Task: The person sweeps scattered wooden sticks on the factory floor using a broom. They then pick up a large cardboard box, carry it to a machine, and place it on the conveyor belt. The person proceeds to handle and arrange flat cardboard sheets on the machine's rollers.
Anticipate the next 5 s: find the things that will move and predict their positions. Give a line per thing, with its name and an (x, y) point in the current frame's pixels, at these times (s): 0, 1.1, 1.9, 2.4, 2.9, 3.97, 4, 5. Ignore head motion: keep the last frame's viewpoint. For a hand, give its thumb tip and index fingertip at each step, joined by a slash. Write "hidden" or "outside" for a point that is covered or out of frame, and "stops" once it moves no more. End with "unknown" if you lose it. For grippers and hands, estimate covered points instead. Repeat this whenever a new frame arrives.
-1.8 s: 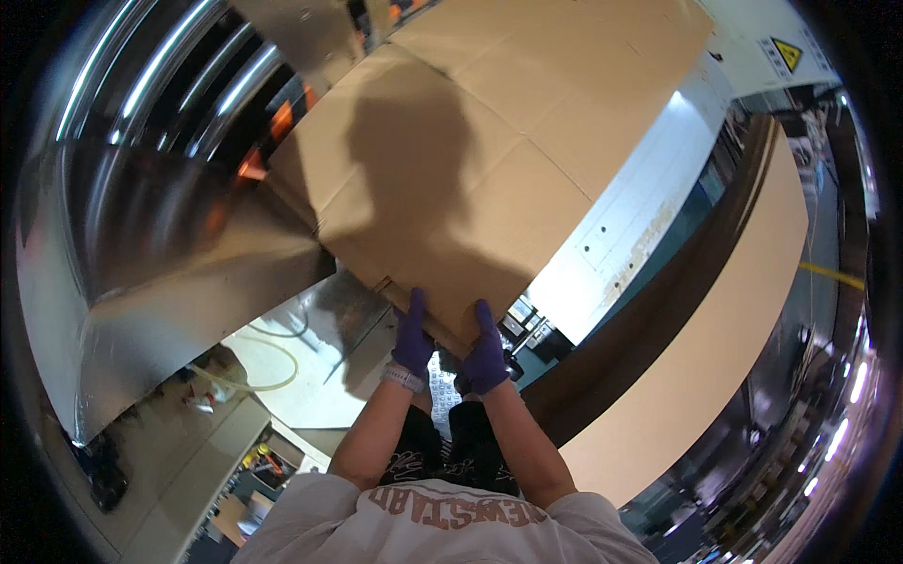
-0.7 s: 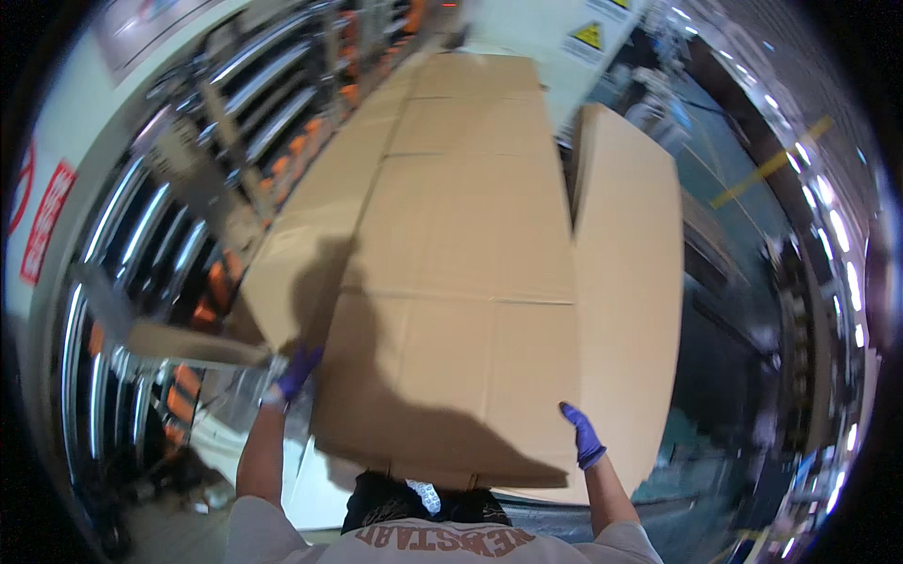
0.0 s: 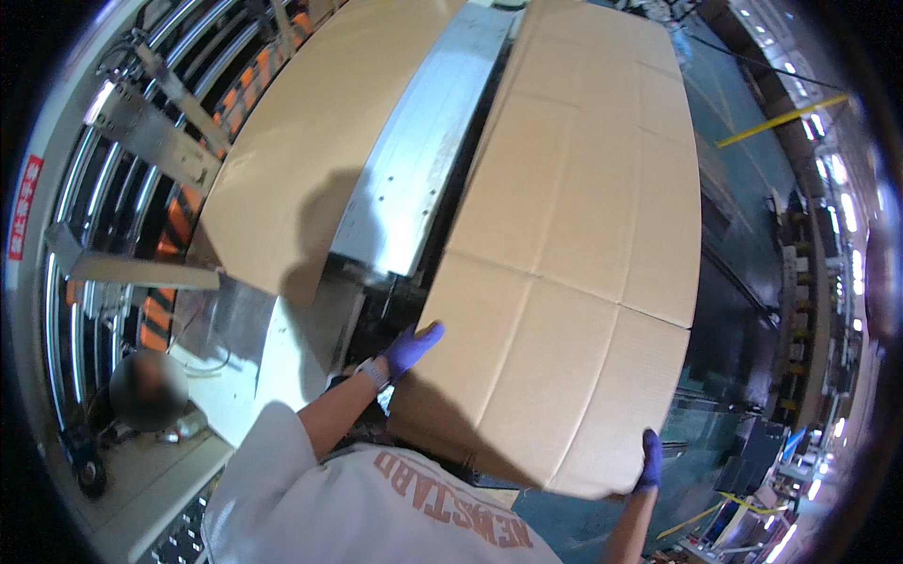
creased, slotted cardboard blank: (586, 211) (411, 146) (296, 126) (245, 89) (269, 77) (280, 117) (280, 117) (265, 138)
left hand: (440, 331)/(442, 328) (281, 221)/(268, 189) (278, 264)/(294, 261) (208, 238)/(226, 229) (210, 234)/(228, 223) (371, 314)/(391, 318) (379, 319)/(402, 322) (253, 266)/(267, 261)
right hand: (646, 433)/(636, 424) (546, 321)/(538, 320) (350, 277)/(356, 274) (317, 254)/(324, 258) (322, 224)/(331, 228) (616, 443)/(620, 442) (602, 440)/(607, 441) (343, 260)/(351, 270)

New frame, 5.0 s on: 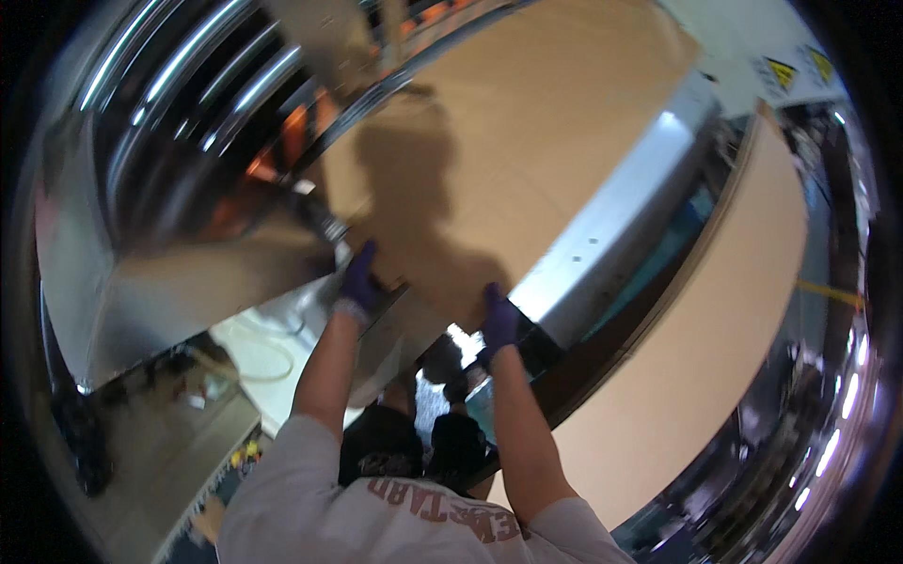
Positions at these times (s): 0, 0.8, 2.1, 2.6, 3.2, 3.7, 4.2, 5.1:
creased, slotted cardboard blank: (515, 127) (515, 142) (525, 104) (512, 109) (510, 106) (507, 108) (500, 124) (505, 131)
left hand: (371, 244)/(388, 240) (394, 316)/(403, 317) (374, 248)/(388, 240) (376, 250)/(394, 245) (376, 257)/(381, 248) (381, 252)/(388, 246) (388, 259)/(385, 254) (370, 254)/(378, 254)
right hand: (488, 286)/(484, 293) (543, 290)/(530, 291) (488, 277)/(478, 284) (459, 290)/(457, 295) (477, 292)/(470, 291) (475, 283)/(469, 283) stops

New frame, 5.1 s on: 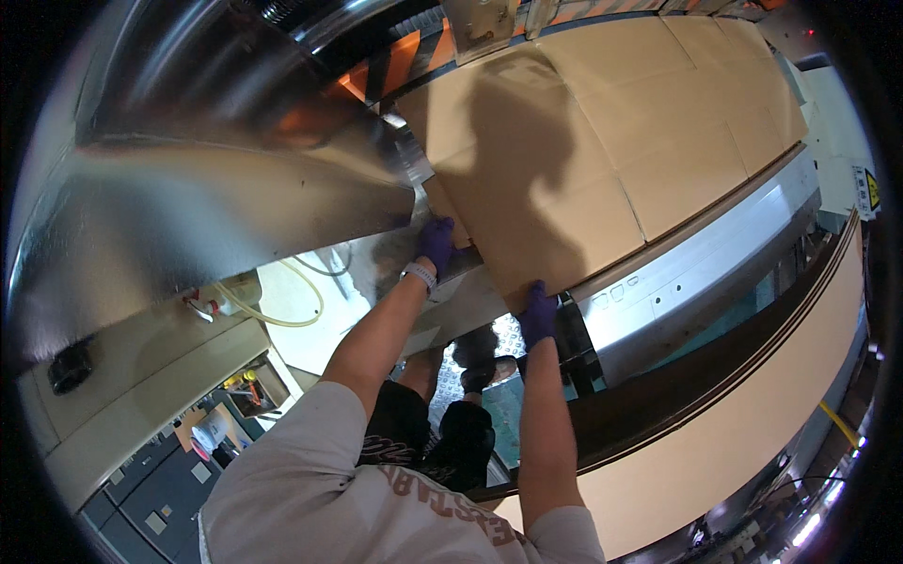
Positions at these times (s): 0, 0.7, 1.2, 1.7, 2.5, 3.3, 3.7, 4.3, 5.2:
creased, slotted cardboard blank: (628, 141) (651, 124) (651, 124) (651, 124) (651, 124) (651, 124) hidden hidden hidden
thin bundle of plain cardboard sheets: (755, 416) (755, 416) (755, 416) (755, 416) (706, 472) (742, 255) (721, 148) (681, 109) (743, 173)
bundle of plain cardboard sheets: hidden hidden hidden hidden hidden (758, 404) (758, 404) (758, 404) (722, 404)
left hand: (446, 216)/(454, 219) (315, 400)/(322, 407) (183, 413)/(180, 425) (150, 398)/(143, 390) (505, 487)/(504, 463) (444, 273)/(470, 259) (506, 295)/(534, 291) (473, 265)/(494, 259) (545, 484)/(545, 466)
right hand: (537, 280)/(541, 277) (469, 308)/(474, 309) (511, 363)/(507, 355) (616, 486)/(621, 468) (577, 551)/(580, 553) (674, 468)/(655, 450) (615, 326)/(594, 309) (630, 247)/(616, 259) (581, 546)/(571, 541)

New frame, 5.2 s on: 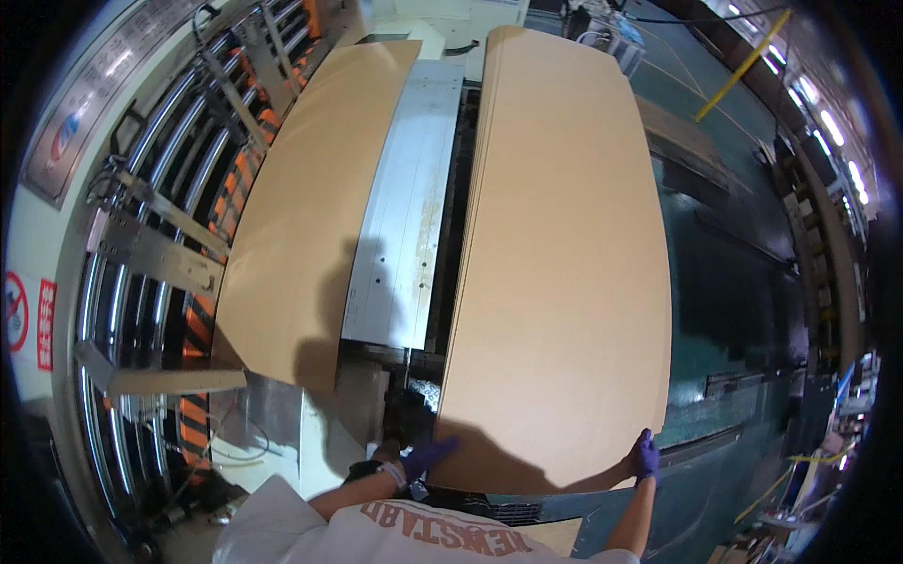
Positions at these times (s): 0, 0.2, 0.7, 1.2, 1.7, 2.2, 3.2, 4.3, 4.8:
bundle of plain cardboard sheets: (564, 233) (550, 234) (477, 241) (416, 232) (325, 209) (324, 218) (298, 209) (276, 188) (276, 188)
bundle of plain cardboard sheets: hidden hidden hidden hidden (396, 182) (396, 182) (396, 182) (611, 264) (524, 261)
left hand: (463, 441)/(460, 432) (454, 440)/(456, 436) (309, 383)/(319, 379) (286, 405)/(300, 402) (228, 356)/(216, 344) (307, 385)/(322, 373) (258, 385)/(276, 373) (463, 418)/(468, 424) (369, 397)/(373, 393)
right hand: (646, 431)/(640, 438) (636, 425)/(634, 427) (559, 437)/(543, 432) (531, 418)/(522, 419) (436, 300)/(424, 311) (412, 313)/(412, 312) (321, 293)/(328, 292) (627, 416)/(629, 427) (590, 416)/(568, 414)

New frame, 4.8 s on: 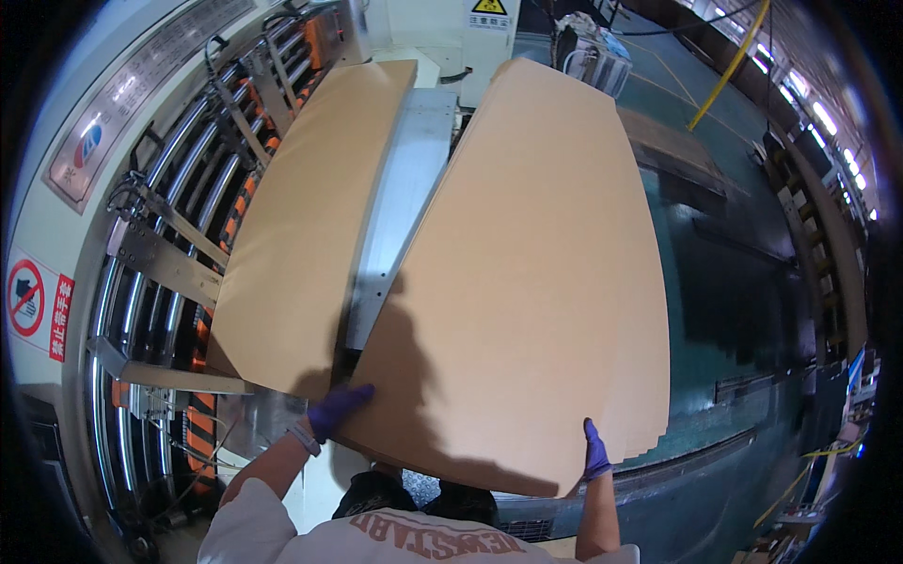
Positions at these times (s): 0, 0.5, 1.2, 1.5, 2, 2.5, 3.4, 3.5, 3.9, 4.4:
bundle of plain cardboard sheets: (508, 254) (322, 226) (296, 237) (304, 239) (251, 240) (281, 208) (321, 206) stops
thick bundle of plain cardboard sheets: hidden (547, 225) (547, 225) (547, 225) (547, 225) (547, 225) (547, 225) (547, 225) (564, 304) (576, 294)
left hand: (370, 392)/(375, 391) (238, 387)/(246, 377) (318, 423)/(314, 409) (322, 408)/(331, 396) (221, 377)/(232, 365) (231, 373)/(250, 358) (392, 427)/(396, 422) (413, 416)/(415, 413) (452, 415)/(454, 422) (454, 417)/(461, 428)
right hand: (590, 421)/(569, 422) (479, 406)/(466, 403) (434, 345)/(431, 352) (447, 329)/(437, 337) (365, 225)/(349, 232) (327, 266)/(334, 265) (407, 372)/(407, 350) (526, 378)/(536, 364) (609, 425)/(629, 425) (638, 397)/(645, 412)

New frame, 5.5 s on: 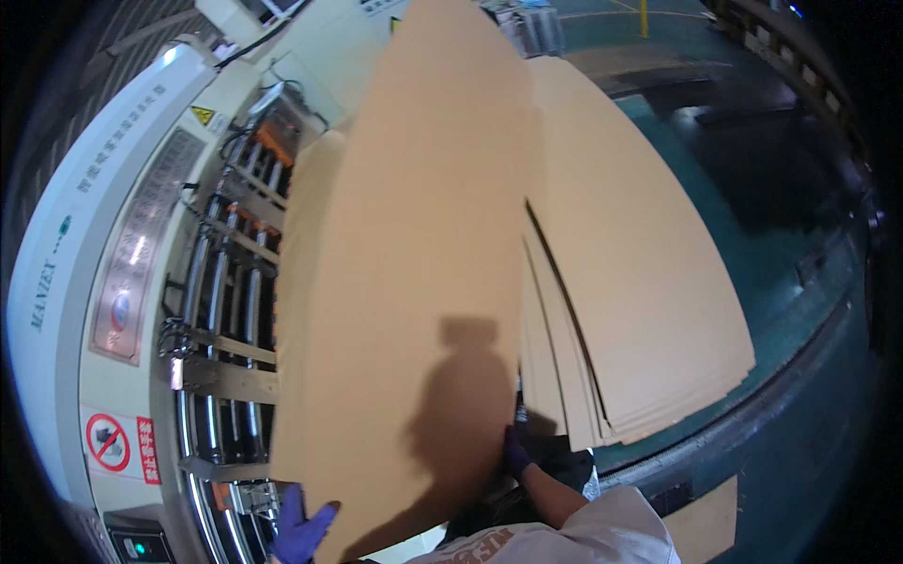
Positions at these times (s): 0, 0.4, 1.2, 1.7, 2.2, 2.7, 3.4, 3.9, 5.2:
thick bundle of plain cardboard sheets: (416, 268) (443, 290) (407, 323) (351, 314) (310, 322) (306, 313) (322, 293) stops
thick bundle of plain cardboard sheets: (635, 240) (635, 240) (635, 240) (635, 240) (635, 240) (635, 240) (635, 240) (635, 240) (535, 273)
left hand: (323, 504)/(303, 476) (352, 542)/(327, 524) (359, 535)/(321, 508) (335, 485)/(338, 472) (342, 449)/(357, 433) (327, 454)/(340, 435) (367, 471)/(396, 486) (537, 437)/(543, 433) (459, 408)/(465, 400)
right hand: (515, 424)/(501, 430) (518, 421)/(497, 427) (532, 395)/(502, 397) (511, 360)/(514, 370) (407, 352)/(419, 361) (361, 312)/(380, 306) (415, 390)/(426, 371) (577, 348)/(588, 332) (692, 348)/(665, 354)

